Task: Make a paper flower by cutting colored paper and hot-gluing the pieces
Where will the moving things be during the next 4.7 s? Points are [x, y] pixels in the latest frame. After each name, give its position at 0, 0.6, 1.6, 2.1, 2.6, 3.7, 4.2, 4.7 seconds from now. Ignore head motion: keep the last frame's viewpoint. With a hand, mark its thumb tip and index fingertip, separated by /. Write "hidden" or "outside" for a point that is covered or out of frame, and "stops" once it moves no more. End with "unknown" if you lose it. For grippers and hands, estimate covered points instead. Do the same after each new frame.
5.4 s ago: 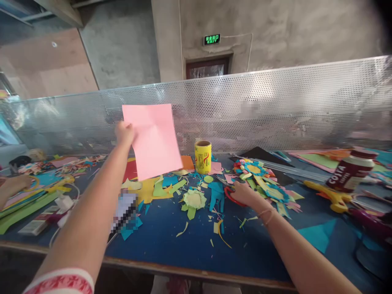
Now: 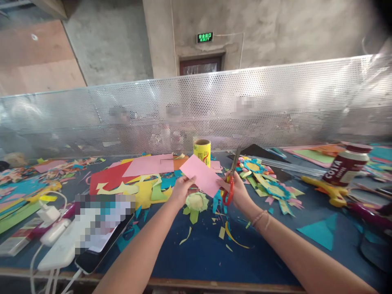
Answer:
red-handled scissors: [232, 177] [226, 181] [218, 192] stops
small pink paper rectangle: [201, 174] [188, 165] [186, 159] [189, 159] [188, 158] [188, 158] [188, 159] [191, 160]
right hand: [217, 181]/[226, 178] [213, 184]/[221, 180] [208, 193]/[210, 191] [208, 193]/[209, 191] [208, 194]/[211, 192] [208, 191]/[215, 195] stops

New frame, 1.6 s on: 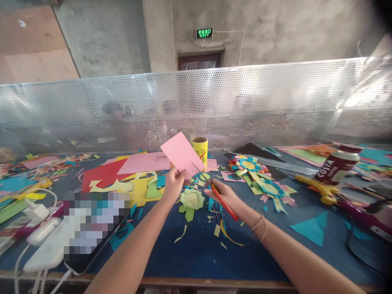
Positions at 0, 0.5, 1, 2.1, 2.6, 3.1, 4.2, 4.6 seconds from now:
small pink paper rectangle: [183, 156] [186, 156] [185, 156] [185, 155] [185, 156] [188, 157] [191, 162] [189, 160]
right hand: [204, 191]/[206, 189] [204, 191]/[205, 189] [204, 192]/[207, 190] [204, 188]/[211, 192] [205, 187]/[215, 195] [205, 187]/[212, 194] stops

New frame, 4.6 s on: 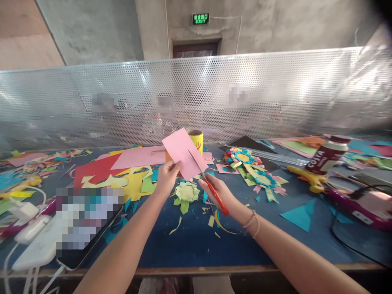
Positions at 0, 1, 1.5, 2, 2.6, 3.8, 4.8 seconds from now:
small pink paper rectangle: [184, 154] [189, 159] [187, 159] [189, 163] [193, 166] [196, 171] [198, 174]
left hand: [182, 162]/[184, 164] [182, 161]/[183, 165] [182, 163]/[182, 166] [185, 165]/[184, 170] [190, 169]/[187, 173] [195, 173]/[193, 176] [197, 176]/[193, 181]
right hand: [199, 180]/[205, 188] [199, 180]/[204, 188] [198, 181]/[202, 187] [199, 179]/[203, 187] [202, 179]/[205, 187] [204, 175]/[205, 187] [206, 172]/[207, 186]

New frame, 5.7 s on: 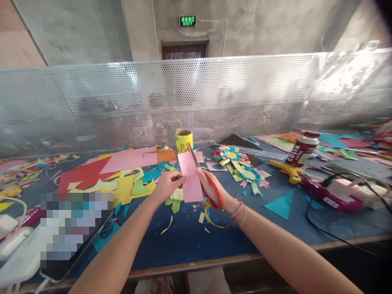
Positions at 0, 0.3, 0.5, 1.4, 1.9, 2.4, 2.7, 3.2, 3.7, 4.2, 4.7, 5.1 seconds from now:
red-handled scissors: [202, 173] [201, 172] [202, 170] [210, 165] [205, 165] [200, 165] [196, 165] [193, 167] [183, 177] stops
small pink paper rectangle: [190, 177] [190, 177] [191, 179] [130, 174] stops
narrow pink paper strip: hidden hidden hidden hidden hidden hidden [180, 169] [161, 162] [143, 157] [147, 157] stops
left hand: [189, 178]/[184, 184] [189, 178]/[184, 184] [190, 178]/[184, 185] [153, 167]/[152, 168] [159, 167]/[161, 169] [175, 170]/[174, 172] [189, 175]/[187, 177] [172, 166]/[171, 168] [161, 159]/[159, 161] [165, 160]/[166, 160] stops
right hand: [196, 169]/[197, 182] [196, 170]/[198, 181] [198, 169]/[199, 181] [201, 172]/[209, 167] unknown

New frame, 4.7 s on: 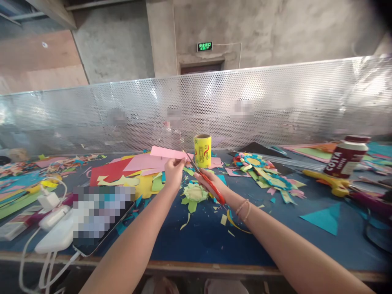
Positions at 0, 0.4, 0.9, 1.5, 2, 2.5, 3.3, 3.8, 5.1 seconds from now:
narrow pink paper strip: [168, 153] [169, 153] [170, 151] [171, 149] [170, 148] [167, 147] [180, 143] stops
left hand: [186, 157]/[186, 160] [186, 157]/[186, 158] [186, 157]/[186, 158] [188, 157]/[186, 158] [186, 155]/[183, 158] [183, 154]/[181, 157] [182, 155]/[181, 155] stops

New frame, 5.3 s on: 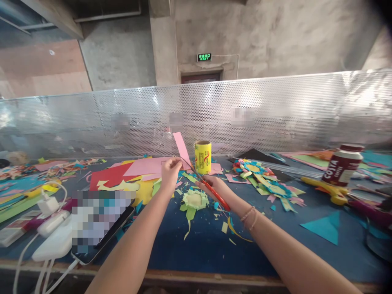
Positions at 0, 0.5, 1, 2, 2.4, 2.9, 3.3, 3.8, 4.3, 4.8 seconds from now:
red-handled scissors: [205, 183] [203, 181] [204, 180] [205, 182] [215, 174] [214, 174] [213, 174] [213, 179] [206, 183] [207, 181]
narrow pink paper strip: [181, 150] [184, 155] [181, 152] [182, 154] [182, 155] [191, 158] [181, 156] [173, 150] [178, 148] [181, 148]
right hand: [194, 183]/[204, 189] [200, 185]/[204, 188] [200, 184]/[203, 188] [197, 185]/[204, 187] [199, 176]/[208, 172] [199, 176]/[206, 174] [199, 177]/[206, 173] [202, 181]/[209, 180] [195, 185]/[203, 191] [197, 183]/[204, 190]

